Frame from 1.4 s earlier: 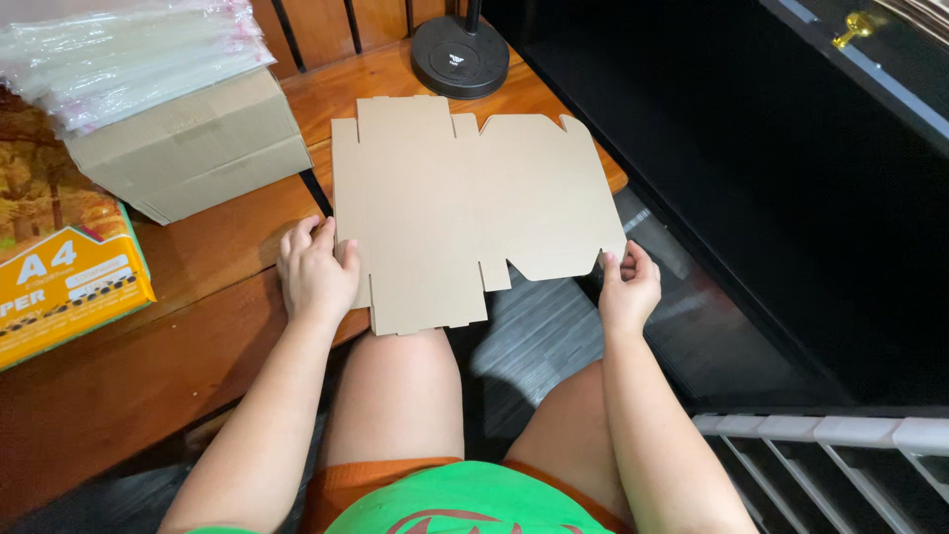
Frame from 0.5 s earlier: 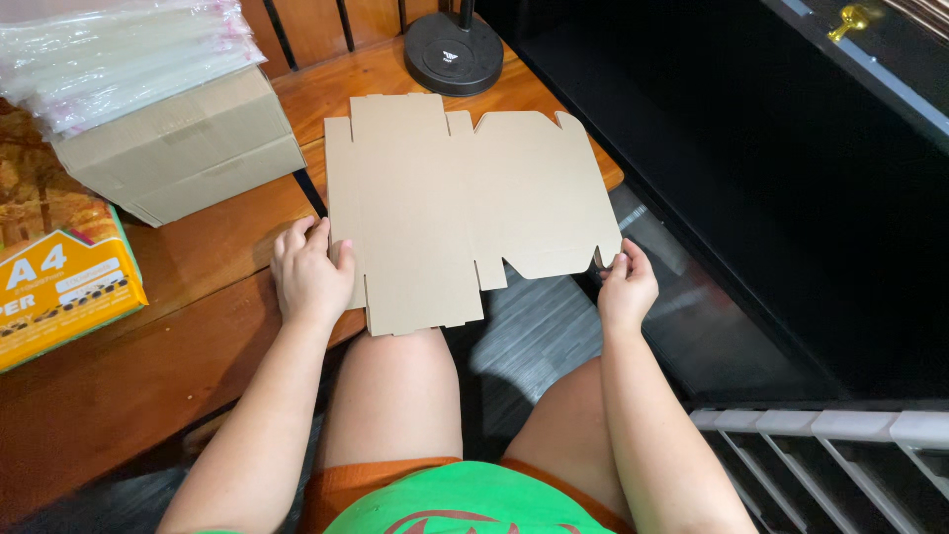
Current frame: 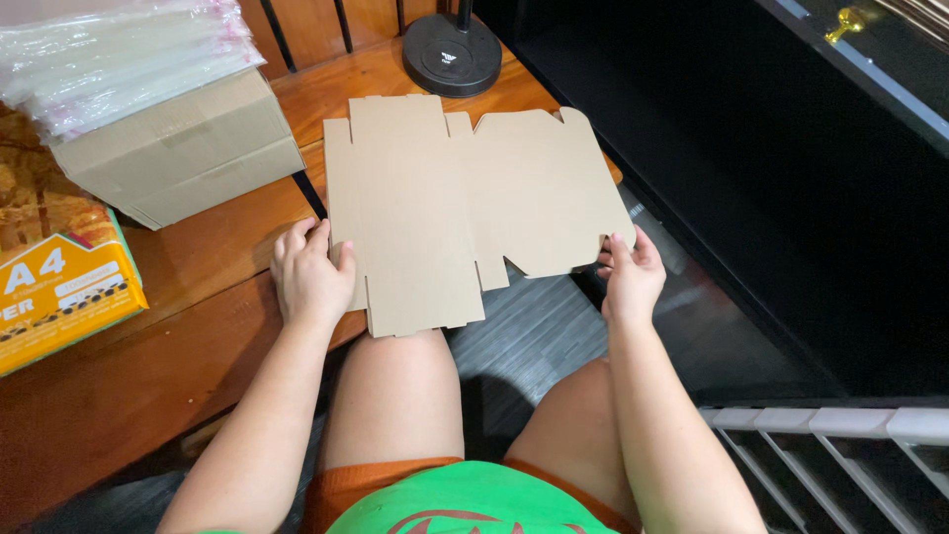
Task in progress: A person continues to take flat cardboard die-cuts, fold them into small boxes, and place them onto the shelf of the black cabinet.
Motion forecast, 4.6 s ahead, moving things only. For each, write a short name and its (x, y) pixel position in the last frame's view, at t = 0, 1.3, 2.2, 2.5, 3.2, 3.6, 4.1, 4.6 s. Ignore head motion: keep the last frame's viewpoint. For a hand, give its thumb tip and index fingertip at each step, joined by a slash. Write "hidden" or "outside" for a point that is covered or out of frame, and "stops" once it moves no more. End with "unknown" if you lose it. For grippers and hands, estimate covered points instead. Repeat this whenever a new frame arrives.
flat cardboard box die-cut: (469, 208) (534, 207) (446, 222) (448, 223) (505, 195) (510, 195) (477, 197) (476, 199)
left hand: (347, 247)/(325, 224) (409, 256)/(404, 226) (398, 248)/(383, 218) (398, 249)/(387, 221) (386, 224)/(390, 219) (432, 239)/(418, 224) (392, 244)/(372, 220) (376, 237)/(346, 213)
right hand: (615, 234)/(631, 226) (724, 227)/(707, 212) (521, 261)/(534, 245) (528, 246)/(527, 236) (536, 257)/(546, 244) (476, 254)/(488, 243) (570, 233)/(579, 237) (584, 243)/(599, 237)

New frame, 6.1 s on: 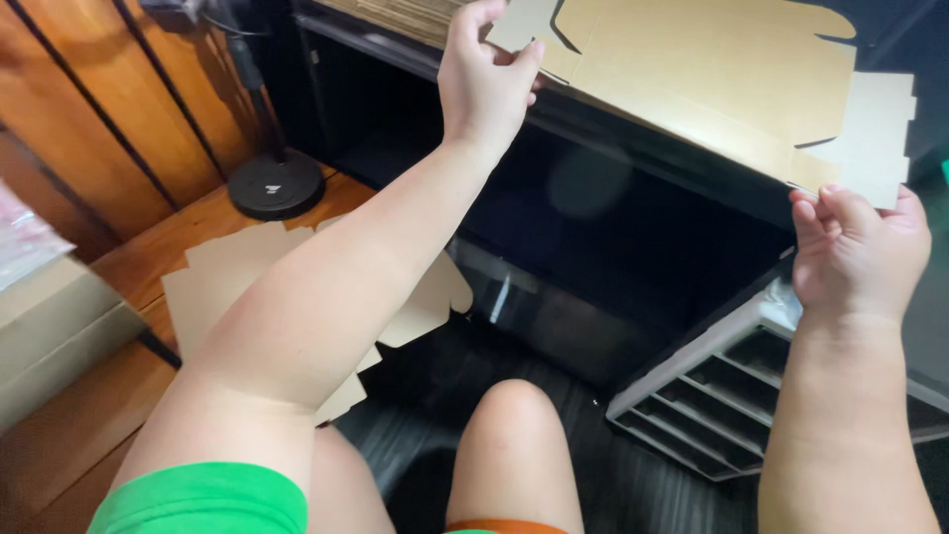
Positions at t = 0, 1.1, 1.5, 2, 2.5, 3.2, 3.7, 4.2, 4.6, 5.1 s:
flat cardboard box die-cut: (704, 74) (705, 75) (695, 79) (502, 74) stops
flat cardboard box die-cut: (237, 267) (237, 267) (237, 267) (237, 267) (237, 267) (237, 267) (260, 310) (267, 309) stops
left hand: (537, 43)/(503, 9) (571, 63)/(564, 42) (571, 75)/(563, 64) (538, 81)/(535, 73) (325, 226)/(323, 213) (205, 373)/(198, 367) (210, 375)/(204, 367) stops
right hand: (822, 190)/(855, 183) (807, 137)/(801, 131) (799, 153)/(797, 151) (839, 152)/(852, 146) (622, 207)/(622, 208) (458, 291)/(467, 281) (451, 303)/(469, 286) stops

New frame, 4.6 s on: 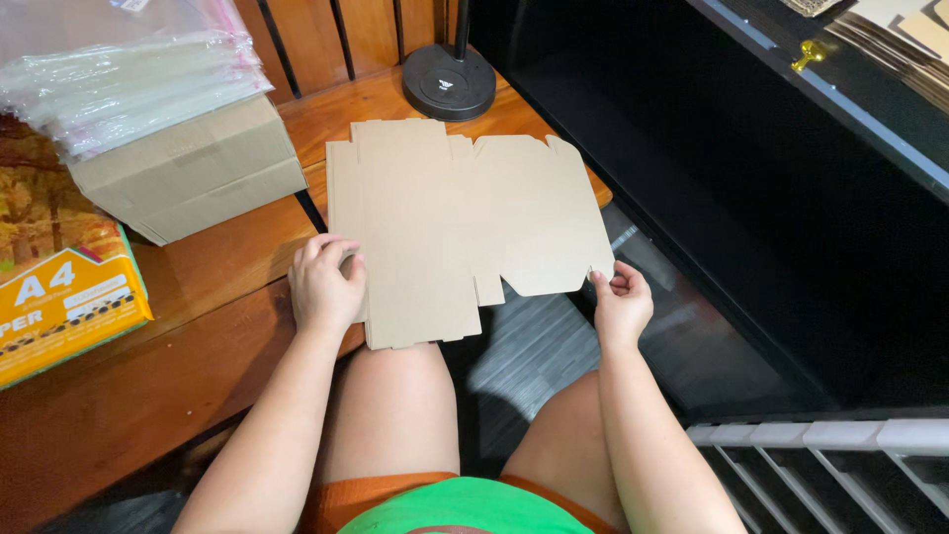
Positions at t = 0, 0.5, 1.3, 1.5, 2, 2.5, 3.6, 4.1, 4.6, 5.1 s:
flat cardboard box die-cut: (463, 227) (462, 227) (462, 228) (462, 227) (465, 226) (468, 214) (435, 236) (439, 243) (449, 248) (477, 254)
left hand: (358, 258)/(355, 250) (359, 259)/(354, 250) (358, 258)/(355, 250) (358, 258)/(354, 250) (359, 259)/(355, 250) (361, 258)/(356, 246) (369, 261)/(369, 247) (366, 261)/(369, 247) (369, 214)/(358, 207) (390, 212)/(382, 195)
right hand: (595, 275)/(617, 265) (597, 274)/(617, 265) (598, 275)/(618, 266) (598, 275)/(617, 265) (608, 265)/(627, 256) (629, 178)/(647, 159) (511, 264)/(530, 246) (522, 267)/(531, 244) (547, 276)/(546, 246) (625, 249)/(585, 249)

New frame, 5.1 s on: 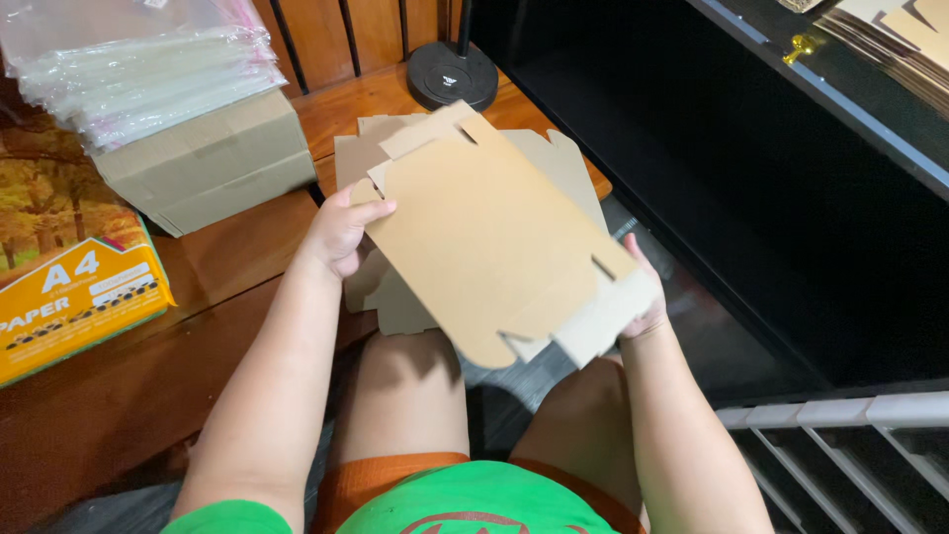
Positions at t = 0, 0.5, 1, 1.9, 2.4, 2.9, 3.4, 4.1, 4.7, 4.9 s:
flat cardboard box die-cut: (489, 237) (485, 196) (536, 197) outside outside outside outside outside outside (910, 33)
left hand: (399, 203)/(390, 186) (409, 206)/(385, 194) (441, 231)/(423, 195) (891, 122)/(886, 71) outside outside outside (921, 30)/outside (910, 36)/outside (932, 9)/outside
right hand: (625, 236)/(587, 236) (571, 247)/(569, 231) (613, 268)/(639, 232) outside outside outside outside outside outside outside

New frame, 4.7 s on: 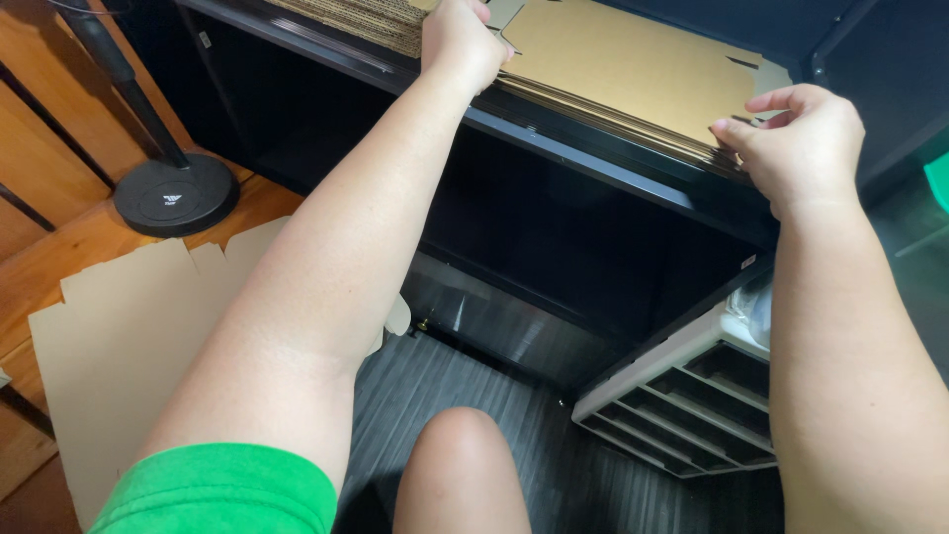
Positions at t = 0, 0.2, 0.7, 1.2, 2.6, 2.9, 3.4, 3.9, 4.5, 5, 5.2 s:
flat cardboard box die-cut: (630, 71) (434, 69) stops
flat cardboard box die-cut: (141, 334) (141, 334) (141, 334) (141, 334) (199, 346) (202, 344) (197, 345) (275, 333) (238, 350) (124, 382) (152, 379)
left hand: (507, 52)/(485, 15) (495, 32)/(480, 6) (219, 302)/(201, 277) (122, 411)/(105, 400) (117, 417)/(99, 406) (119, 417)/(102, 405) (110, 417)/(90, 405) (110, 414)/(85, 401) (155, 423)/(143, 394) outside/(40, 397) (23, 415)/(43, 393)
right hand: (715, 121)/(747, 113) (787, 74)/(795, 71) (496, 257)/(494, 245) (410, 299)/(419, 297) (401, 309)/(404, 297) (412, 308)/(406, 294) (379, 297)/(388, 272) (444, 294)/(452, 270) (443, 272)/(439, 257) (258, 361)/(249, 345) (305, 373)/(312, 354)

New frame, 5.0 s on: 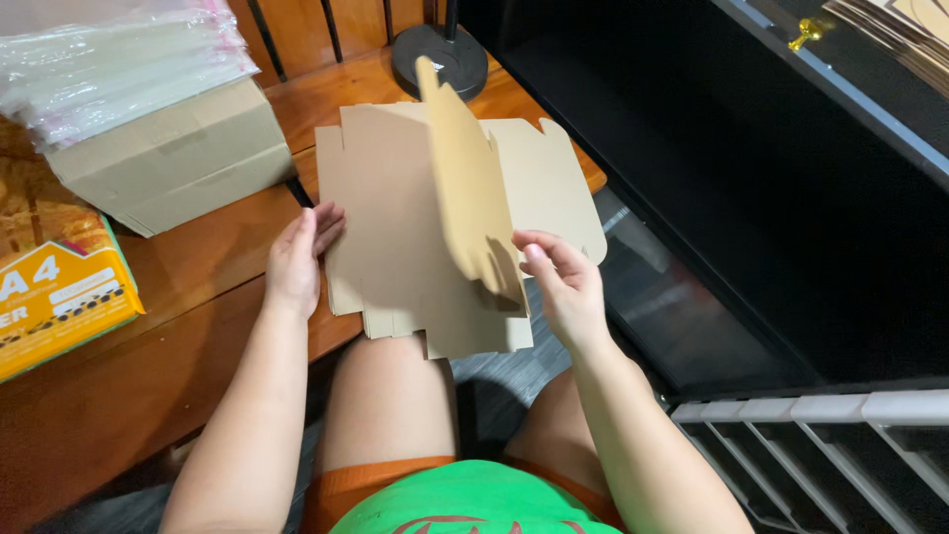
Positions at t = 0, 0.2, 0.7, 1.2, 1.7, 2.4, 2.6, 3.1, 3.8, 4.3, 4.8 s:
flat cardboard box die-cut: (472, 223) (434, 227) (436, 237) (440, 222) (514, 186) (483, 214) (471, 213) (481, 214) (700, 147) outside outside
left hand: (310, 211)/(331, 205) (327, 215)/(332, 202) (382, 254)/(377, 233) (358, 236)/(357, 224) (398, 224)/(433, 238) (411, 262)/(388, 240) (389, 259)/(370, 239) (395, 272)/(367, 238) (494, 214)/(479, 141) (887, 98)/outside outside
right hand: (530, 247)/(521, 231) (521, 272)/(527, 259) (511, 278)/(514, 270) (521, 281)/(522, 260) (506, 263)/(521, 251) (577, 243)/(588, 238) (579, 246)/(589, 243) (588, 251)/(600, 247) (868, 288)/(919, 256) outside outside

